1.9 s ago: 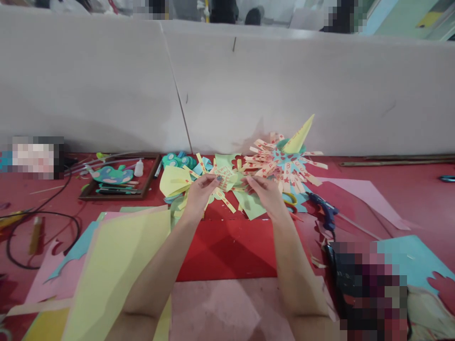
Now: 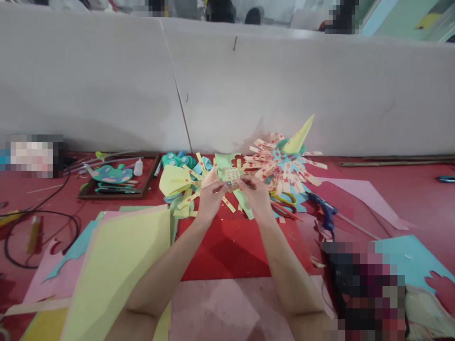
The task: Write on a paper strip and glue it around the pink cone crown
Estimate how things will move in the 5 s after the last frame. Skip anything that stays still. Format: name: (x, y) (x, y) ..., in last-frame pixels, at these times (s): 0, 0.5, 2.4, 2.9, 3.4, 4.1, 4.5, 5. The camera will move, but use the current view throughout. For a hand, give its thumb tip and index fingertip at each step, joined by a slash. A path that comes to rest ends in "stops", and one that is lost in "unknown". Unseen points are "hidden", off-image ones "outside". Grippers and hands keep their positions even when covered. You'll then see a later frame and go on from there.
light green paper strip with red writing: (233, 176) (233, 177) (234, 197) (233, 199) (233, 183) (235, 180) (236, 178) (231, 176)
right hand: (238, 180)/(237, 180) (237, 180)/(237, 180) (274, 171)/(229, 169) (275, 172)/(226, 175) (262, 168)/(237, 185) (244, 179)/(240, 178) (242, 182)/(240, 180) (238, 184)/(238, 185)

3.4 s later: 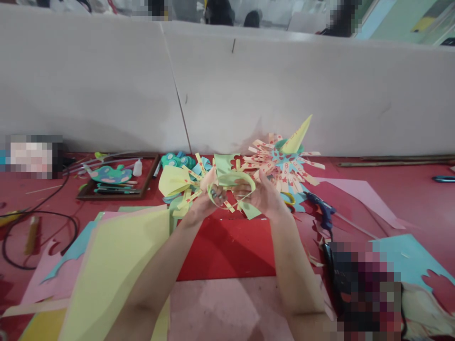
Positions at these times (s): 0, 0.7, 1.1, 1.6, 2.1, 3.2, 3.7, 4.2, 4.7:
light green paper strip with red writing: (232, 183) (234, 180) (234, 178) (230, 176) (239, 180) (232, 200) stops
blue hot glue gun: (323, 210) (323, 210) (323, 210) (323, 210) (323, 210) (323, 210) (322, 204) (337, 202) (305, 200)
left hand: (218, 186)/(212, 192) (231, 186)/(229, 189) (231, 187)/(232, 188) (229, 185)/(230, 187) (230, 184)/(232, 190) (233, 205)/(231, 205) (232, 206)/(229, 208) (233, 207)/(230, 209) (235, 206)/(233, 209)
right hand: (261, 168)/(235, 185) (242, 179)/(239, 178) (241, 182)/(238, 180) (237, 184)/(236, 185) (249, 185)/(248, 185) (318, 214)/(315, 214) (319, 217)/(323, 221) (336, 220)/(338, 219) (320, 221)/(318, 229)

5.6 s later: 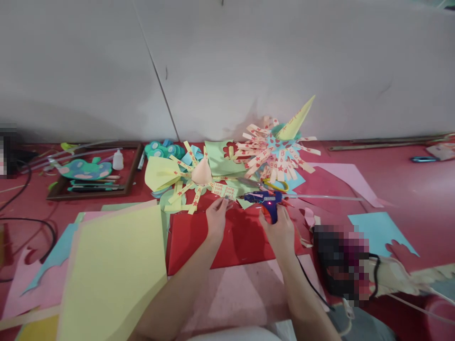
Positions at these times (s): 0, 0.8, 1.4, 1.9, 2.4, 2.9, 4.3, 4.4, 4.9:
blue hot glue gun: (267, 200) (262, 199) (260, 200) (261, 200) (263, 199) (264, 197) (304, 194) (310, 201) (310, 201)
right hand: (262, 210)/(270, 204) (259, 210)/(268, 203) (260, 211)/(267, 203) (261, 213)/(268, 203) (261, 212)/(268, 203) (263, 210)/(269, 202) (314, 196)/(312, 196) (288, 196)/(285, 195) (253, 193)/(251, 185)

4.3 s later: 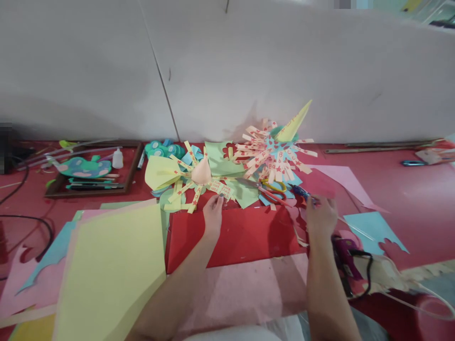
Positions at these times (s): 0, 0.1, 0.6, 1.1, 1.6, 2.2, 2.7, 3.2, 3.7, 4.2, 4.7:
light green paper strip with red writing: (221, 189) (221, 190) (222, 189) (225, 187) (216, 168) (225, 179) (227, 180) (227, 180) (228, 181) stops
left hand: (223, 197)/(224, 198) (222, 197)/(224, 198) (223, 197)/(224, 199) (224, 191)/(226, 192) (212, 175)/(214, 180) (214, 177)/(217, 182) (219, 181)/(223, 185) (221, 183)/(224, 187) (221, 183)/(223, 187) (226, 186)/(224, 189) (226, 187)/(222, 192)
right hand: (310, 196)/(309, 196) (286, 195)/(283, 195) (252, 192)/(250, 185) (253, 193)/(250, 190) (242, 191)/(235, 191) (234, 186)/(238, 181) stops

